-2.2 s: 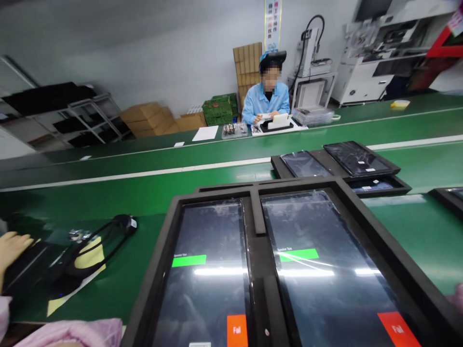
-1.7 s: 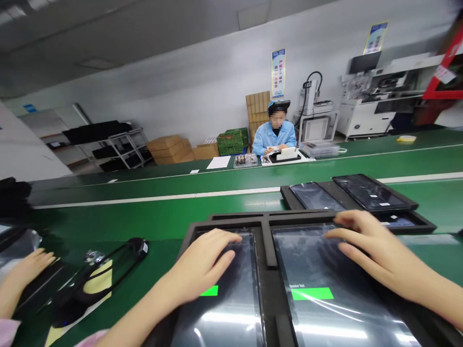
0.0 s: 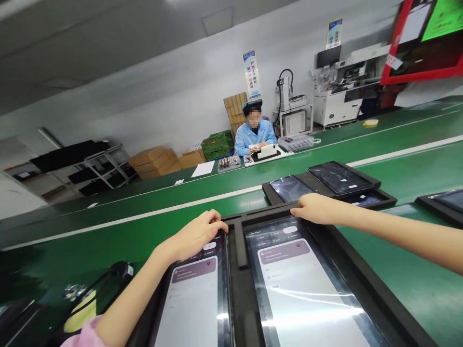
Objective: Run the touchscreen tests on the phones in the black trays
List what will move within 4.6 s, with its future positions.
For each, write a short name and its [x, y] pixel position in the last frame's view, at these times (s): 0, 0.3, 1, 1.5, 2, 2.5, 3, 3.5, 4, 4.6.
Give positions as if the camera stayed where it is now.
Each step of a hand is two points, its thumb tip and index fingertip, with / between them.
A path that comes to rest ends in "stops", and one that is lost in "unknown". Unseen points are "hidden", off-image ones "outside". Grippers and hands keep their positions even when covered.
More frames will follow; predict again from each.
left hand: [217, 222]/[225, 234] [209, 232]/[220, 231] [213, 238]/[223, 225] [217, 241]/[221, 235] [223, 307]/[211, 288] [229, 262]/[231, 267] [222, 254]/[230, 257] [181, 255]/[205, 241] [165, 276]/[189, 235] [226, 252]/[229, 253]
right hand: [292, 209]/[302, 219] [278, 210]/[288, 207] [284, 222]/[289, 210] [300, 231]/[293, 222] [321, 272]/[310, 289] [340, 248]/[328, 246] [337, 246]/[324, 240] [337, 243]/[311, 234] [319, 319]/[301, 315] [336, 240]/[317, 230]

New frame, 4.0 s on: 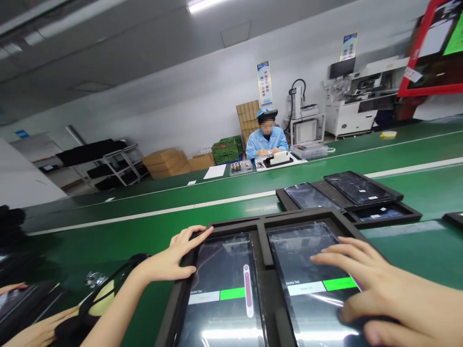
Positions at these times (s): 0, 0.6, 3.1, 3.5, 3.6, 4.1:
black foam tray with two tablets: [271, 291] [271, 291] hidden outside stops
left hand: [190, 267]/[212, 230] [250, 249]/[251, 250] unknown
right hand: [350, 320]/[330, 315] [362, 246]/[340, 236] unknown

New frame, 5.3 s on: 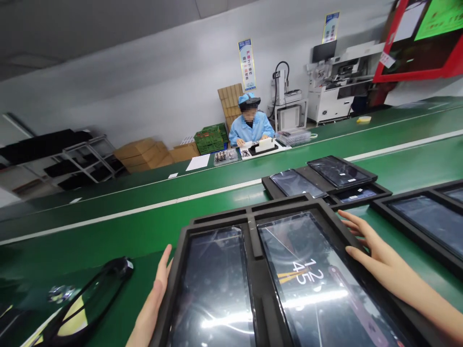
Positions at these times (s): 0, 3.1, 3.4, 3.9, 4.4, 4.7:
left hand: [158, 273]/[168, 245] [190, 300]/[194, 261] [188, 296]/[195, 260] [185, 296]/[191, 260] [182, 299]/[190, 260] [182, 301]/[195, 270]
right hand: [343, 238]/[336, 213] outside/[304, 300] [363, 320]/[323, 286] [363, 319]/[324, 284] [328, 296]/[303, 270] [331, 311]/[303, 278]

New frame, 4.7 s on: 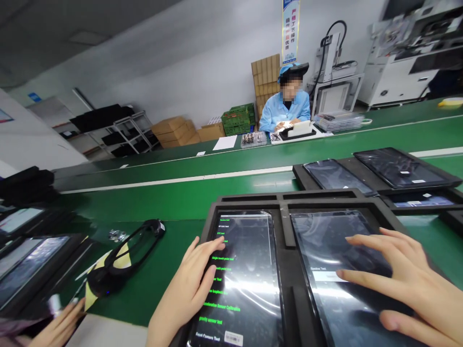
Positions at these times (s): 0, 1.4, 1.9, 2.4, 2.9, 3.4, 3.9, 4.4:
left hand: [211, 265]/[224, 242] [256, 217]/[269, 206] [272, 229]/[278, 214] [266, 234]/[272, 222] [241, 219]/[265, 213] [238, 219]/[258, 217] [244, 211]/[259, 212] [253, 211]/[266, 212]
right hand: [373, 319]/[339, 276] [363, 248]/[344, 227] unknown

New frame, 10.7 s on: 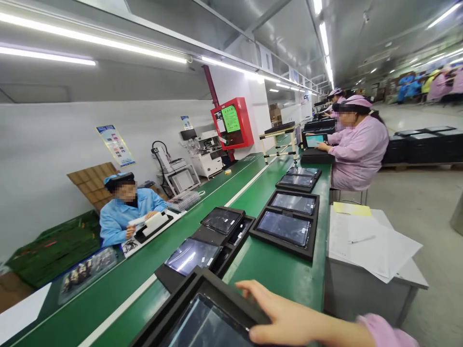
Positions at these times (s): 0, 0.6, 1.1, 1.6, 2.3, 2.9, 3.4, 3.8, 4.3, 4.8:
black foam tray with two tablets: [199, 323] [251, 291] [267, 267] [281, 263] stops
black foam tray with two tablets: hidden [164, 323] [164, 323] outside outside outside outside stops
right hand: [253, 343]/[235, 286] [316, 278]/[318, 273] [292, 275]/[287, 269] [314, 267]/[332, 245] [216, 313]/[211, 294] [251, 320]/[241, 290] [261, 346]/[251, 317] [212, 330]/[208, 334] outside outside

